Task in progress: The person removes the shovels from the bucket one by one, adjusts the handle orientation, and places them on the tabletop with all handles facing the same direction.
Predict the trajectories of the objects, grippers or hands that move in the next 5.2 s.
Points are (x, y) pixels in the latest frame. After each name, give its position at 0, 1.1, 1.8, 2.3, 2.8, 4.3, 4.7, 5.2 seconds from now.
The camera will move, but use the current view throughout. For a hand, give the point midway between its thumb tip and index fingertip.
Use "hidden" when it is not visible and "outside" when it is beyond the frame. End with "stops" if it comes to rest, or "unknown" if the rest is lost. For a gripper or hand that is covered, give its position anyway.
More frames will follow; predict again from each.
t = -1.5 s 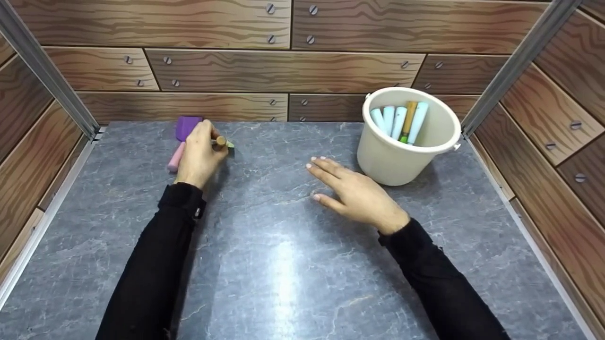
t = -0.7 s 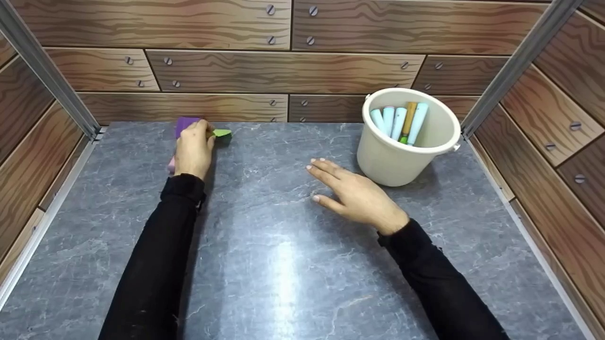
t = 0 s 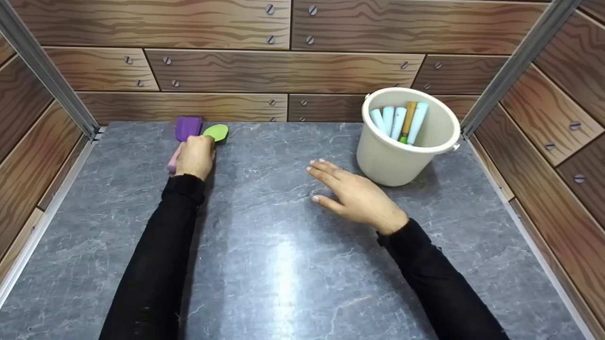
left hand: (222, 156) (226, 159) (228, 153) (235, 147) (246, 146) (296, 156) (306, 161) unknown

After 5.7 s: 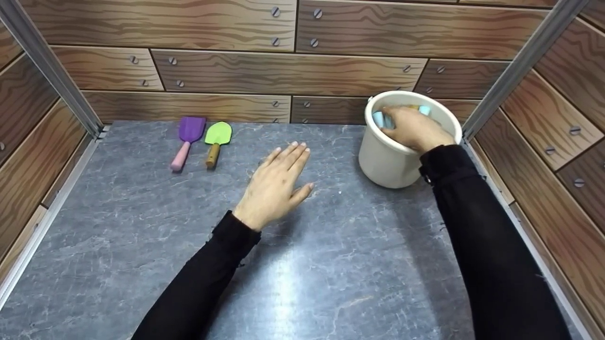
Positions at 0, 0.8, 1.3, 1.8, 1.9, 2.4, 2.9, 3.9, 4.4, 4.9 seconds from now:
light blue toy shovel: (379, 120) (381, 121) (387, 120) (389, 124) (390, 124) (399, 121) (405, 112) (393, 96) (375, 104) (350, 127)
right hand: (385, 129) (380, 125) (388, 125) (390, 125) (391, 125) (398, 111) (406, 93) (403, 72) (389, 84) (364, 113)

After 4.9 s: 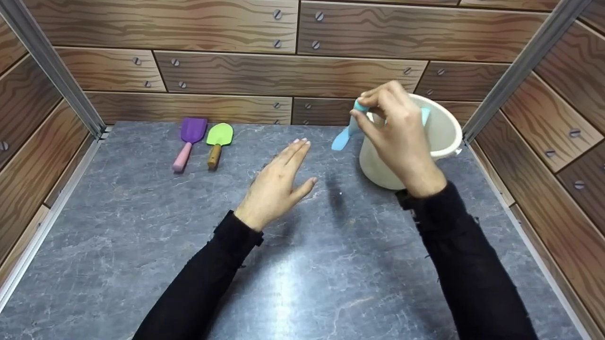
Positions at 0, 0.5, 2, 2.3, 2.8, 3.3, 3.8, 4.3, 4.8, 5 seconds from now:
light blue toy shovel: (351, 127) (333, 143) (308, 165) (307, 163) (289, 149) (273, 141) (258, 131) (250, 131) stops
left hand: (321, 165) (322, 163) (323, 167) (319, 166) (301, 154) (283, 143) (270, 136) (257, 135) (259, 142) (262, 144)
right hand: (365, 115) (353, 133) (326, 161) (326, 159) (326, 159) (326, 169) (324, 177) (322, 186) (322, 193) (322, 194)

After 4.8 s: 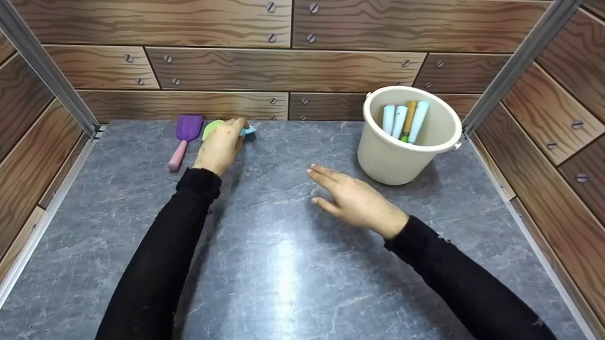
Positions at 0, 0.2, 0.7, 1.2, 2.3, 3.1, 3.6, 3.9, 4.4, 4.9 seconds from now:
left hand: (255, 139) (258, 141) (264, 152) (264, 163) (274, 147) (289, 152) (300, 158) (306, 162) (315, 168) (317, 171)
right hand: (319, 190) (319, 191) (319, 194) (319, 195) (329, 167) (358, 128) (373, 115) (380, 112) (385, 115) (384, 119)

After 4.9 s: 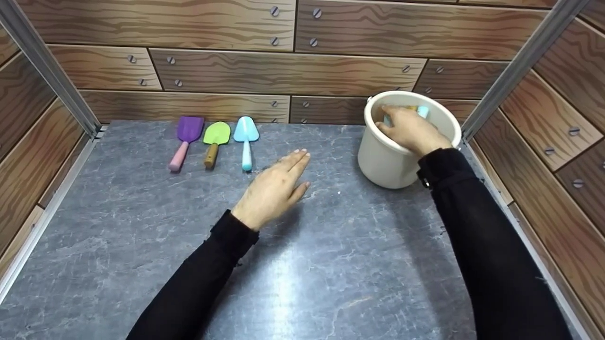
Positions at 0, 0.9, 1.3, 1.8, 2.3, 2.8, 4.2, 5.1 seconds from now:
light blue toy garden tool: (388, 121) (392, 122) (395, 125) (399, 128) (398, 127) (397, 114) (397, 76) (362, 98)
right hand: (385, 123) (391, 126) (399, 124) (404, 122) (404, 119) (410, 103) (421, 63) (383, 90)

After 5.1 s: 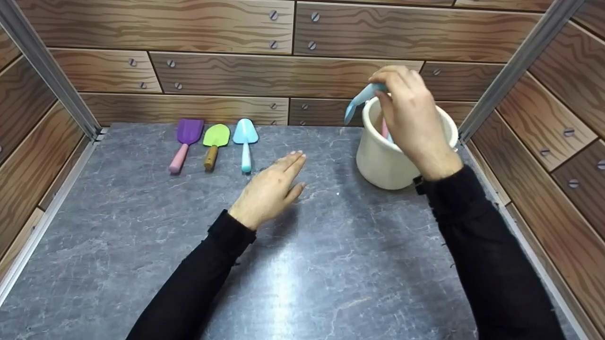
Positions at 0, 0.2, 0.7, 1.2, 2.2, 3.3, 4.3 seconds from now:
light blue toy garden tool: (359, 99) (352, 108) (339, 124) (327, 141) (305, 167) (290, 159) (227, 125)
left hand: (314, 174) (313, 173) (312, 171) (312, 168) (318, 172) (304, 164) (241, 132)
right hand: (380, 92) (373, 102) (361, 123) (350, 141) (332, 170) (318, 177) (299, 192)

